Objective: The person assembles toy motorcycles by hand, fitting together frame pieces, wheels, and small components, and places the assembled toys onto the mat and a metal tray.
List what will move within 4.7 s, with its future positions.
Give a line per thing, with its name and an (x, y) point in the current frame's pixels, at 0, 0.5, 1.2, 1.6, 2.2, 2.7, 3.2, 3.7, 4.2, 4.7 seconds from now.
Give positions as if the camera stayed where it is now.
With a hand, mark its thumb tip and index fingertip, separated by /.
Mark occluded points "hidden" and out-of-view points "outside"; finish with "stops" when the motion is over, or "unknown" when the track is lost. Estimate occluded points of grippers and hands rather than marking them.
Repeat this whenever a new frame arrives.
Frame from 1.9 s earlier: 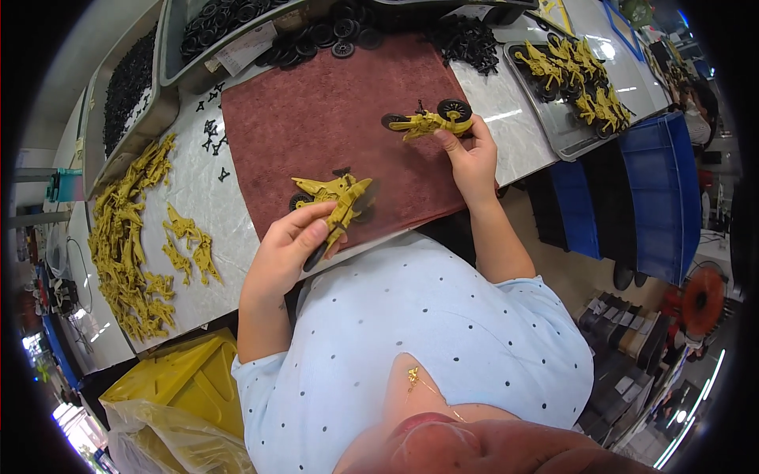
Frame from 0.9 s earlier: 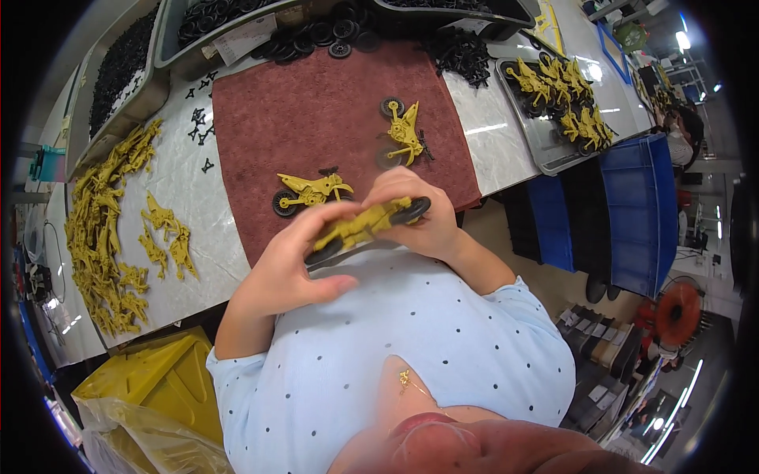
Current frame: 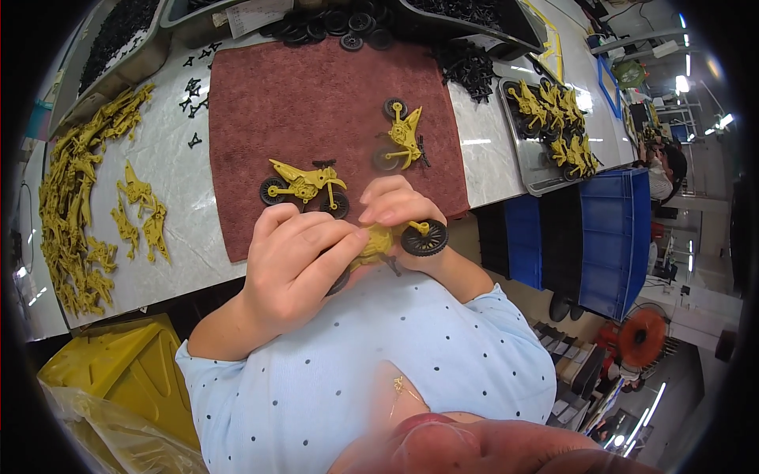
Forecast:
yellow toy motorcycle: (374, 244) (372, 251) (368, 243) (365, 241) (372, 259) (367, 255) (350, 227) (347, 225) (361, 211) (365, 220)
left hand: (356, 267)/(359, 233) (356, 269)/(359, 241) (356, 270)/(355, 232) (353, 267)/(348, 228) (351, 274)/(360, 250) (352, 275)/(353, 246) (337, 251)/(342, 214) (320, 227)/(340, 204) (336, 238)/(315, 187) (336, 253)/(324, 218)
right hand: (380, 264)/(379, 221) (377, 263)/(381, 231) (374, 271)/(376, 221) (375, 268)/(372, 218) (380, 260)/(384, 244) (370, 270)/(374, 238) (352, 254)/(366, 203) (343, 242)/(356, 202) (373, 237)/(371, 190) (382, 247)/(377, 201)

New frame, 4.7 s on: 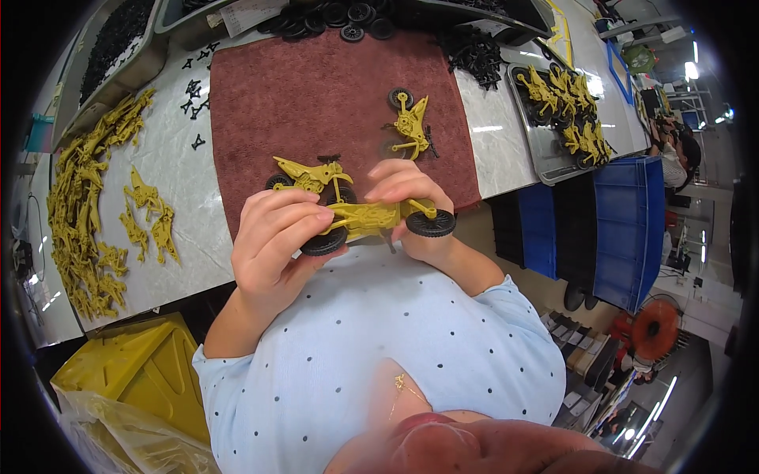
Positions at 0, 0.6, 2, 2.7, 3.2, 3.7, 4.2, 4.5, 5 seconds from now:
yellow toy motorcycle: (370, 217) (362, 212) (343, 231) (332, 212) (331, 198) (332, 202) (330, 201) (330, 203) (331, 213)
left hand: (343, 250)/(327, 216) (333, 230)/(316, 206) (324, 234)/(323, 223) (332, 267)/(268, 188) (333, 227)/(321, 205) (330, 227)/(323, 213) (331, 228)/(315, 206) (333, 228)/(320, 207) (335, 233)/(320, 200)
right hand: (389, 243)/(382, 196) (372, 241)/(372, 192) (352, 244)/(365, 211) (354, 233)/(347, 184) (362, 207)/(373, 174) (358, 198)/(372, 200) (354, 201)/(367, 203) (357, 201)/(369, 205) (354, 235)/(359, 174)

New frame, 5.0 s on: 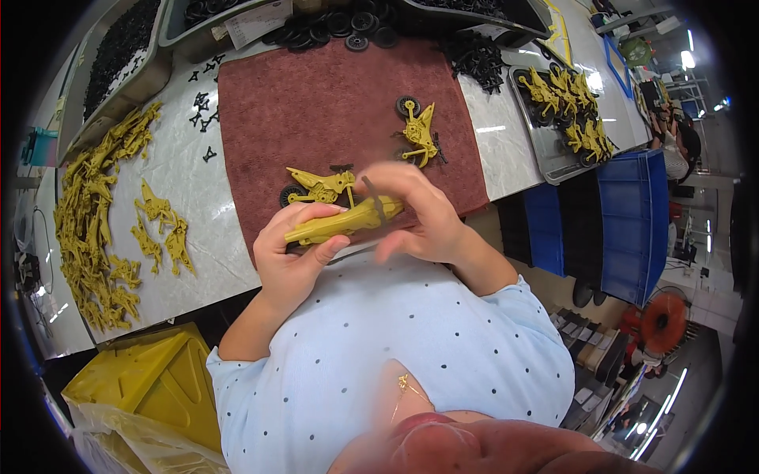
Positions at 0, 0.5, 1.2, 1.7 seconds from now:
yellow toy motorcycle: (346, 222) (349, 233) (329, 218) (344, 218)
left hand: (350, 240)/(334, 210) (355, 247)/(342, 220) (320, 227)/(309, 196) (315, 199)/(319, 206)
right hand: (369, 242)/(372, 183) (371, 230)/(363, 204) (361, 249)/(348, 193) (390, 187)/(356, 190)

